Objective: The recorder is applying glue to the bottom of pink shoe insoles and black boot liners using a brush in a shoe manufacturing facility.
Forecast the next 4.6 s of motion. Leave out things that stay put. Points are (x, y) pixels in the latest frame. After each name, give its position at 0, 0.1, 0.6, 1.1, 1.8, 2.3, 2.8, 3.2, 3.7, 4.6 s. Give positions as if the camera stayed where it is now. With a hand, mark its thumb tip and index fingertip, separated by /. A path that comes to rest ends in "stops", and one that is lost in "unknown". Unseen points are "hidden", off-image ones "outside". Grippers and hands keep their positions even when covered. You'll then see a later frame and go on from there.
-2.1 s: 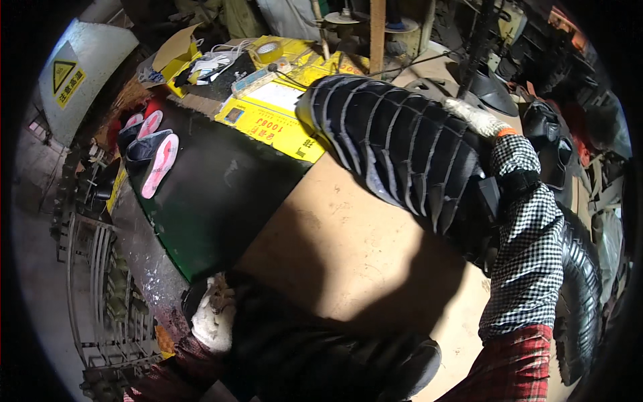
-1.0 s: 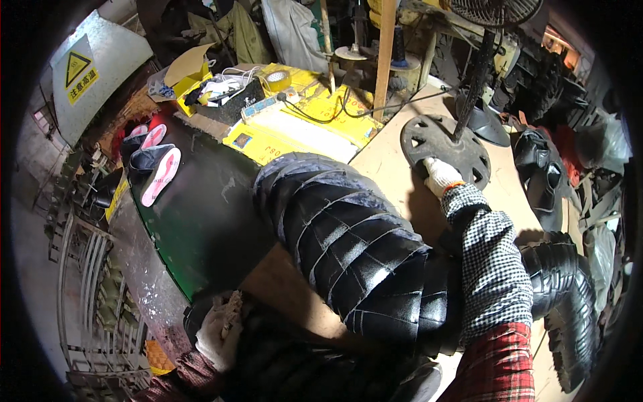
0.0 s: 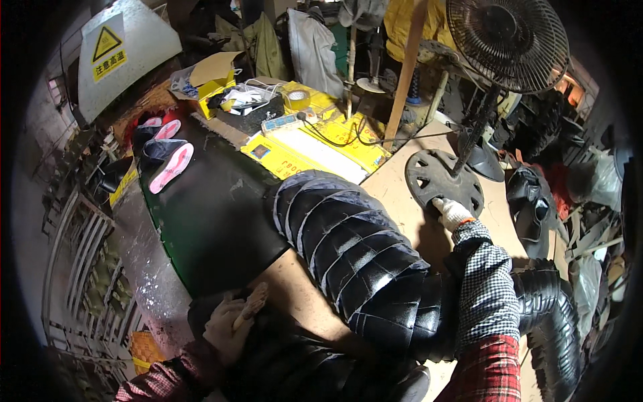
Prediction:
wooden-handled glue brush: (251, 306) (254, 308) (285, 282) outside (405, 393) outside (185, 302) (139, 267) (141, 352) (125, 340)
black fleece-lined boot upper: hidden hidden hidden hidden (172, 319) (122, 264) (103, 216) (123, 236) (101, 259) (107, 306)
left hand: (251, 322)/(250, 308) (254, 321)/(251, 308) (264, 314)/(265, 315) outside (197, 299)/(213, 304) (151, 279)/(161, 268) (118, 268)/(125, 261) (149, 274)/(160, 255) (101, 257)/(107, 248) (113, 304)/(122, 298)
right hand: (444, 220)/(435, 204) (449, 217)/(440, 200) outside/(306, 389) outside (395, 379)/(414, 377) outside/(400, 399) (176, 325)/(194, 322) (126, 279)/(136, 280) (133, 377)/(142, 375) (128, 357)/(129, 354)

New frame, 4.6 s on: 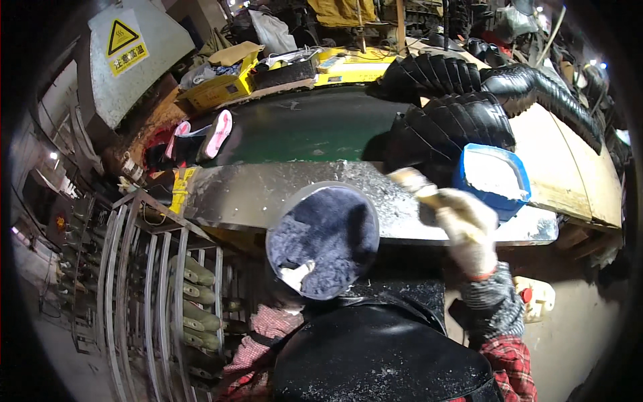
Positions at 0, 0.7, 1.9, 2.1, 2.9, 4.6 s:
wooden-handled glue brush: (424, 191) (259, 230) (366, 238) (367, 228) (347, 239) (333, 268)
black fleece-lined boot upper: (321, 241) (304, 197) (267, 186) (247, 146) (214, 134) (214, 134)
green shoe last with pink insole: hidden hidden hidden hidden (217, 289) (320, 253)
left hand: (311, 254)/(319, 235) (301, 234)/(311, 222) (279, 194)/(270, 177) (263, 167)/(264, 164) (196, 293)/(204, 288) (287, 266)/(309, 266)
right hand: (445, 208)/(446, 196) (275, 245)/(271, 230) (389, 234)/(380, 240) (386, 228)/(387, 227) (360, 244)/(364, 234) (347, 230)/(340, 231)

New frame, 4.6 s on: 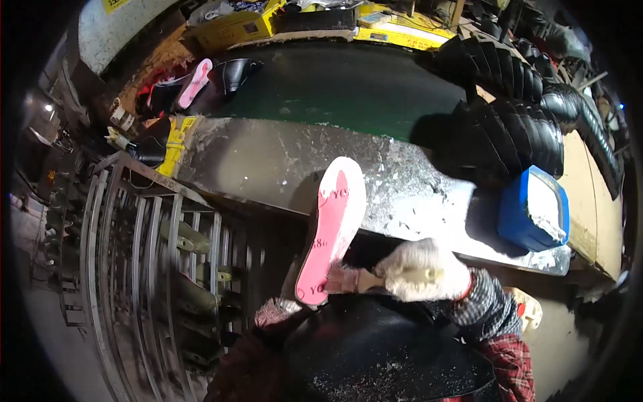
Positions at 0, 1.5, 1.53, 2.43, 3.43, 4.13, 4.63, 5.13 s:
wooden-handled glue brush: (372, 281) (548, 226) (561, 217) (381, 152) (433, 271) (430, 232) (440, 229) (403, 223)
green shoe last with pink insole: (330, 229) (249, 80) stops
black fleece-lined boot upper: hidden (463, 144) (458, 139) (338, 218) (355, 203) (309, 165) (279, 79) (279, 79)
left hand: (297, 250)/(325, 254) (440, 120)/(447, 126) (439, 118)/(446, 125) (303, 225)/(317, 217) (329, 210)/(340, 208) (271, 195)/(260, 168) (298, 119)/(306, 115) (201, 244)/(198, 252)
right hand: (396, 238)/(385, 234) (559, 254)/(562, 241) (566, 249)/(570, 237) (409, 176)/(403, 157) (470, 270)/(465, 260) (451, 241)/(450, 239) (463, 243)/(466, 234) (427, 233)/(430, 212)

